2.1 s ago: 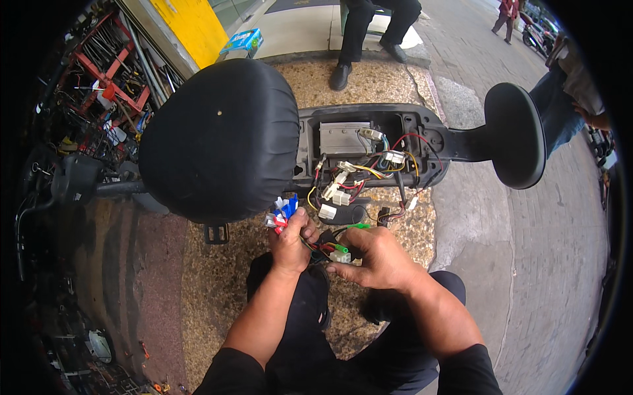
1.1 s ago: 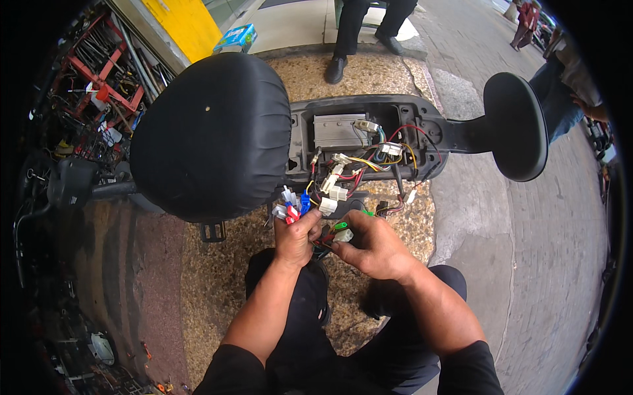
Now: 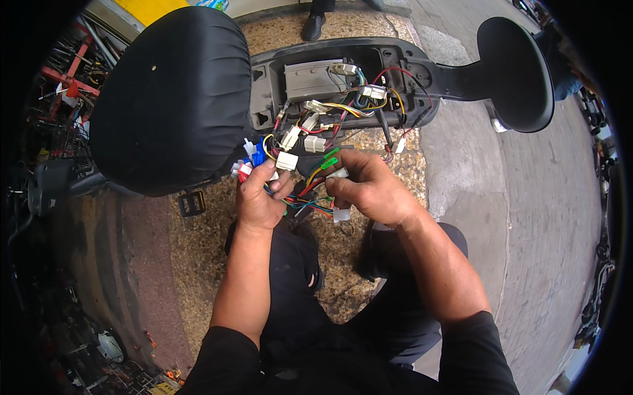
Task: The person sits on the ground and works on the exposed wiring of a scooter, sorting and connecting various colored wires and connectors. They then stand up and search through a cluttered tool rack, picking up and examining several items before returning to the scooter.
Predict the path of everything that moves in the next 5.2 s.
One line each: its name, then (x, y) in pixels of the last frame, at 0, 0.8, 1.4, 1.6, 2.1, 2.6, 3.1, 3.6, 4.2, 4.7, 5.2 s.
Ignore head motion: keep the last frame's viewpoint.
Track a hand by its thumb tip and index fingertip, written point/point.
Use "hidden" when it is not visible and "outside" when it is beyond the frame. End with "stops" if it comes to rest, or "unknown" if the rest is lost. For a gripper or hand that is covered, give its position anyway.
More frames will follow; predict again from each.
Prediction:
white scooter connector with yellow and red wires: (287, 161) (291, 163) (300, 161) (297, 160) (298, 162) (300, 161) stops
left hand: (269, 163)/(277, 152) (274, 160)/(278, 154) (275, 166)/(284, 156) (269, 164)/(281, 155) (264, 159)/(277, 168) (268, 158)/(280, 171) (271, 159)/(280, 166) (276, 163)/(279, 161) (275, 161)/(285, 159) stops
right hand: (329, 186)/(323, 179) (329, 195)/(315, 179) (320, 194)/(307, 181) (318, 184)/(309, 178) (314, 180)/(312, 185) (316, 183)/(322, 188) (317, 188)/(310, 179) (317, 201)/(303, 180) (322, 181)/(313, 174) stops

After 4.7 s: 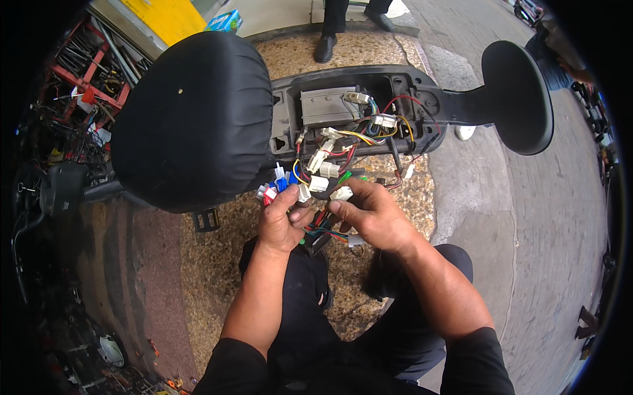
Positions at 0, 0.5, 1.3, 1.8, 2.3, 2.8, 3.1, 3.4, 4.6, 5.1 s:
wiring harness with colored connectors and black module: (316, 224) (316, 224) (315, 225) (315, 225) (319, 232) (323, 229) (320, 226) (325, 231) (322, 236) (323, 237)
left hand: (292, 186)/(299, 187) (292, 186)/(301, 183) (297, 195)/(304, 186) (295, 195)/(296, 193) (307, 220)/(305, 212) (329, 228)/(325, 221) (328, 226)/(322, 212) (326, 226)/(322, 209) (319, 225)/(318, 222) (319, 225)/(319, 222)
right hand: (331, 205)/(328, 199) (335, 203)/(327, 196) (333, 210)/(323, 198) (333, 209)/(324, 200) (335, 205)/(329, 206) (332, 214)/(328, 209) (327, 219)/(329, 199) (334, 219)/(328, 195) (327, 220)/(320, 203) (329, 223)/(317, 206)

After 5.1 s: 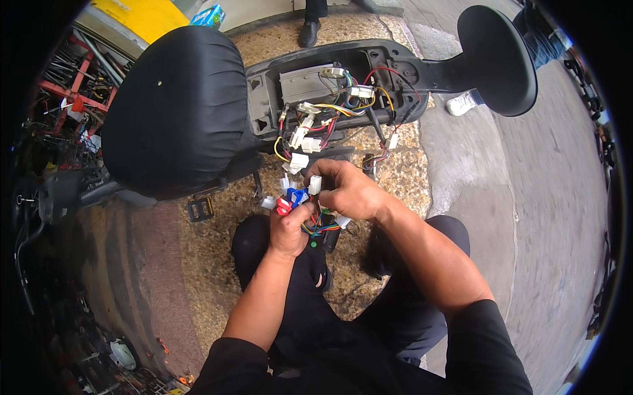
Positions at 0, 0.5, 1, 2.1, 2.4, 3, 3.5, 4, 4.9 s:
wiring harness with colored connectors and black module: (313, 214) (310, 212) (311, 213) (310, 211) (311, 213) (299, 209) (293, 204) (305, 203) (286, 212)
left hand: (307, 202)/(308, 200) (307, 204)/(308, 194) (304, 205)/(307, 191) (305, 203)/(308, 190) (303, 205)/(306, 190) (310, 207)/(304, 202) (289, 193)/(288, 188) (301, 209)/(290, 176) (333, 227)/(296, 180)
right hand: (317, 199)/(305, 184) (317, 192)/(309, 177) (316, 155)/(313, 165) (319, 153)/(318, 164) (318, 154)/(316, 164) (313, 203)/(308, 151) (315, 210)/(297, 175) (328, 194)/(321, 174) (320, 217)/(306, 201)

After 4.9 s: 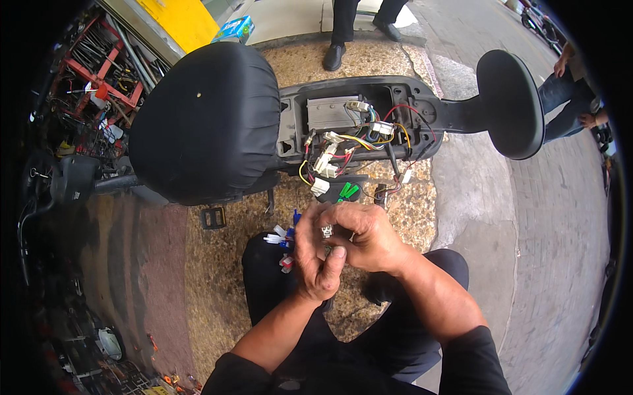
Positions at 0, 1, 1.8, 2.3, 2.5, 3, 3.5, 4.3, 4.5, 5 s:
wiring harness with colored connectors and black module: (302, 233) (318, 252) (318, 246) (309, 246) (308, 246) (318, 240) stops
short red and black wire lead with white plug: hidden hidden hidden (342, 220) (342, 220) hidden hidden hidden (355, 230) (342, 231)
left hand: (344, 251)/(314, 204) (301, 223)/(309, 220) (286, 219)/(292, 216) (288, 213)/(290, 220) (288, 213)/(290, 220) (301, 221)/(305, 221) (311, 227)/(314, 229) (311, 229)/(315, 229) (317, 225)/(317, 224) (337, 238)/(334, 226)
right hand: (332, 241)/(322, 225) (326, 241)/(335, 229) (337, 236)/(336, 224) (367, 221)/(367, 222) (357, 224)/(357, 224) (341, 227)/(343, 225) (337, 233)/(338, 226) (351, 228)/(351, 225) (355, 227)/(357, 223) (353, 234)/(352, 232)

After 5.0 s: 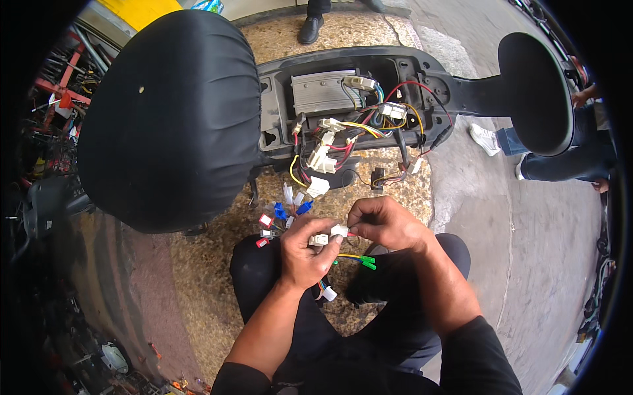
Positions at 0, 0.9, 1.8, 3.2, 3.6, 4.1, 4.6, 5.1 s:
short red and black wire lead with white plug: (344, 232) (351, 224) (346, 218) (343, 220) (344, 219) (348, 225) (347, 220) (349, 211)
left hand: (337, 237)/(332, 224) (334, 234)/(328, 228) (334, 232)/(332, 234) (331, 229)/(330, 233) (330, 231)/(329, 234) (336, 234)/(333, 239) (335, 233)/(334, 234) (334, 232)/(332, 226)
right hand: (354, 231)/(353, 228) (373, 224)/(368, 213) (356, 220)/(353, 218) (352, 212)/(349, 216) (353, 214)/(347, 212) (349, 213)/(347, 215) (348, 214)/(348, 214) (336, 223)/(338, 227)

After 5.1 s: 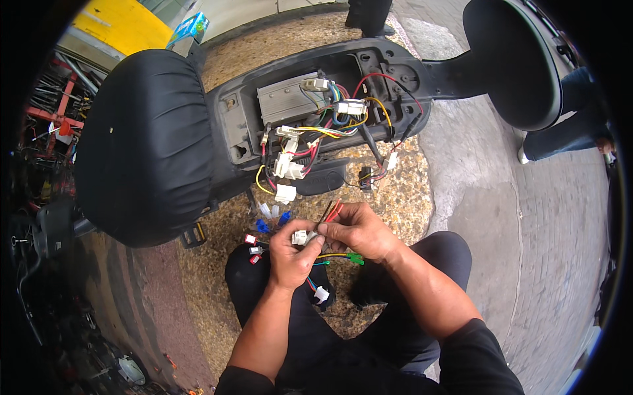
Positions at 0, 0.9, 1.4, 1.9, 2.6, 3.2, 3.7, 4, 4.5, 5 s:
wiring harness with colored connectors and black module: (307, 249) (306, 250) (310, 253) (308, 251) (311, 254) (313, 254) (318, 259) (317, 263) (322, 257) (324, 263)
short red and black wire lead with white plug: (329, 215) (323, 216) (326, 227) (324, 221) (327, 226) (347, 203) (349, 207) (348, 208) (346, 215) (353, 216)
left hand: (320, 237)/(317, 231) (317, 234)/(313, 231) (321, 238)/(317, 239) (317, 237)/(316, 238) (322, 239)/(322, 237) (319, 241)/(321, 225) (325, 243)/(330, 245) (323, 245)/(333, 241) (328, 243)/(326, 240) (330, 251)/(333, 248)
right hand: (319, 228)/(323, 232) (322, 220)/(323, 222) (325, 217)/(325, 221) (325, 220)/(321, 213) (330, 211)/(328, 216) (331, 215)/(329, 218) (334, 219)/(334, 227) (332, 221)/(333, 226) (334, 239)/(331, 231) (346, 242)/(334, 237)

